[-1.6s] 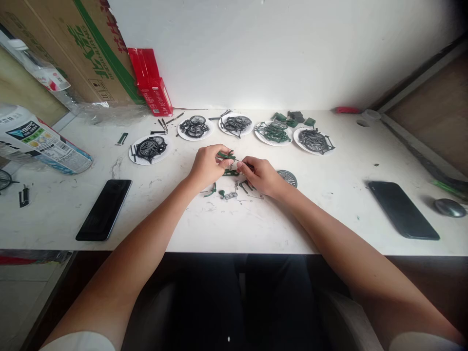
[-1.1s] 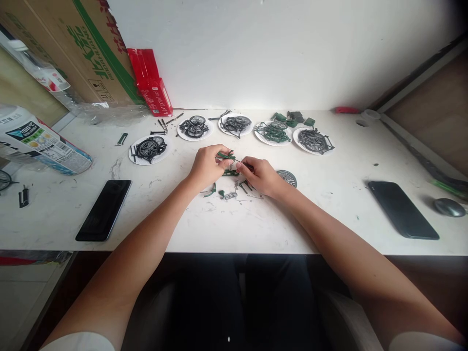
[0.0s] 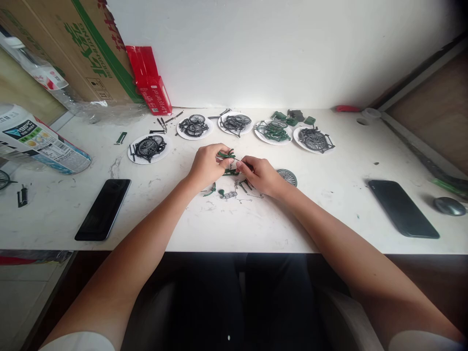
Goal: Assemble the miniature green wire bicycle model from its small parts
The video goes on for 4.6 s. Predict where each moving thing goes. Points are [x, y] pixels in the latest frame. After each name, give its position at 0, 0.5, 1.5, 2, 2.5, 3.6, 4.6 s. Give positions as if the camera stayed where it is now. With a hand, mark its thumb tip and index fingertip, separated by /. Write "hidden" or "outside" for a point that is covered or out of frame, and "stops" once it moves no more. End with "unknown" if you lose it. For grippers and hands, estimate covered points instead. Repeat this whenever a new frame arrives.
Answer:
small black screwdriver: [247, 166] [247, 166] [250, 165] [253, 163] stops
right hand: [236, 163]/[239, 173] [236, 163]/[239, 173] [237, 159]/[244, 166] [239, 157]/[244, 165] [241, 156]/[248, 161] stops

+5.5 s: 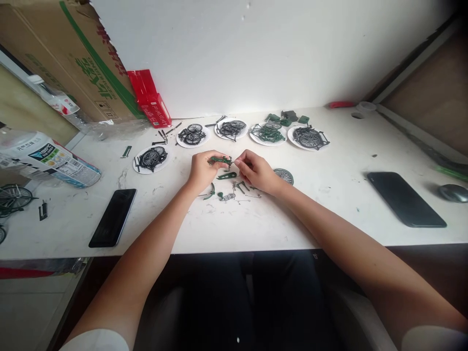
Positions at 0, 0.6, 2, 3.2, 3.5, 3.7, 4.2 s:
green miniature bicycle frame: [220, 160] [221, 160] [229, 155] [224, 150] [218, 147] [212, 146] [209, 145]
small black screwdriver: [245, 164] [247, 163] [251, 156] [252, 156] [250, 157] [252, 158] hidden
left hand: [229, 163]/[229, 159] [229, 164]/[228, 160] [230, 158]/[226, 146] [234, 159]/[230, 154] [231, 153]/[224, 149] [225, 150]/[218, 146] [223, 150]/[214, 145]
right hand: [234, 160]/[241, 166] [233, 159]/[239, 169] [240, 152]/[242, 159] [239, 155]/[239, 157] [237, 157]/[239, 160] [241, 159]/[245, 161] [278, 182]/[280, 169]

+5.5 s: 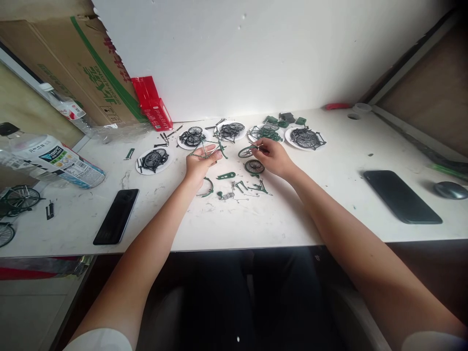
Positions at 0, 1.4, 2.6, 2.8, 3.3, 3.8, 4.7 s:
green miniature bicycle frame: [210, 146] [215, 149] [218, 148] [220, 148] [218, 151] [222, 150] [211, 146]
miniature spoked wheel: [247, 152] [236, 154] [237, 158] [239, 155] [241, 155] [240, 157] [224, 147]
small black screwdriver: [259, 149] [253, 158] hidden hidden hidden hidden [248, 165]
left hand: [223, 152]/[215, 146] [227, 154]/[225, 152] [233, 156]/[228, 152] [230, 154]/[228, 149] [222, 151]/[227, 153] [232, 161]/[232, 163] [225, 149]/[220, 153]
right hand: [249, 150]/[253, 150] [238, 159]/[246, 164] [235, 155]/[247, 165] [238, 152]/[255, 163] [240, 152]/[258, 162] [237, 155]/[250, 164] [237, 166]/[238, 167]

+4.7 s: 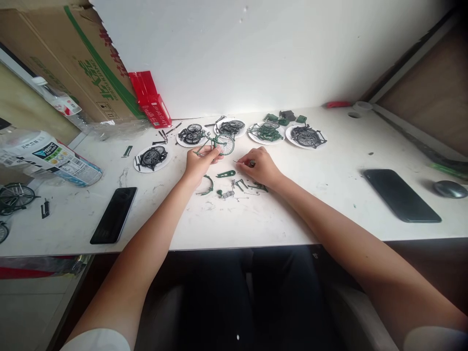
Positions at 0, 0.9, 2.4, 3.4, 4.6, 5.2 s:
green miniature bicycle frame: [211, 143] [212, 143] [218, 145] [219, 145] [221, 145] [215, 144]
miniature spoked wheel: [224, 144] [226, 146] [232, 150] [234, 151] [236, 151] [230, 147]
left hand: [225, 146]/[220, 150] [226, 148]/[221, 152] [232, 152]/[227, 156] [235, 155]/[230, 156] [238, 159]/[232, 157] [231, 154]/[226, 153]
right hand: [237, 164]/[238, 165] [240, 178]/[243, 177] [240, 156]/[242, 160] [238, 155]/[243, 159] [237, 156]/[245, 146] [237, 159]/[240, 155]

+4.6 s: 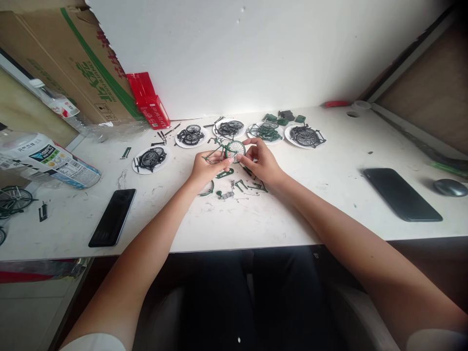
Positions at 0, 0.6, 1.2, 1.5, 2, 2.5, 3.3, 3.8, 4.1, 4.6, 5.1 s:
green miniature bicycle frame: [220, 145] [214, 145] [214, 144] [213, 144] [214, 144] [214, 145] [221, 154] stops
miniature spoked wheel: [235, 151] [229, 148] [227, 147] [227, 146] [228, 147] [228, 148] [233, 152] stops
left hand: [237, 160]/[231, 157] [230, 154]/[225, 153] [230, 154]/[224, 153] [230, 153]/[223, 154] [230, 153]/[224, 153] [230, 154]/[224, 154] [232, 161]/[229, 159] stops
right hand: [236, 156]/[244, 146] [236, 159]/[239, 155] [230, 179]/[234, 176] [229, 183]/[233, 180] [232, 193]/[231, 189] [229, 178]/[232, 180] [240, 157]/[238, 156] [241, 158]/[239, 158] [243, 156]/[241, 157] [240, 157]/[239, 158] [237, 159]/[239, 160]

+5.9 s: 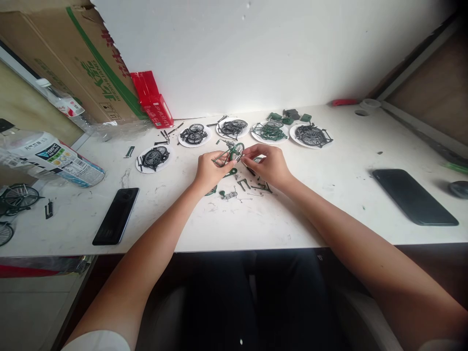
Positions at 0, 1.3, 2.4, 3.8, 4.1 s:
right hand: [241, 158]/[243, 156] [241, 155]/[244, 159] [240, 154]/[247, 160] [241, 151]/[249, 164] [242, 150]/[248, 166]

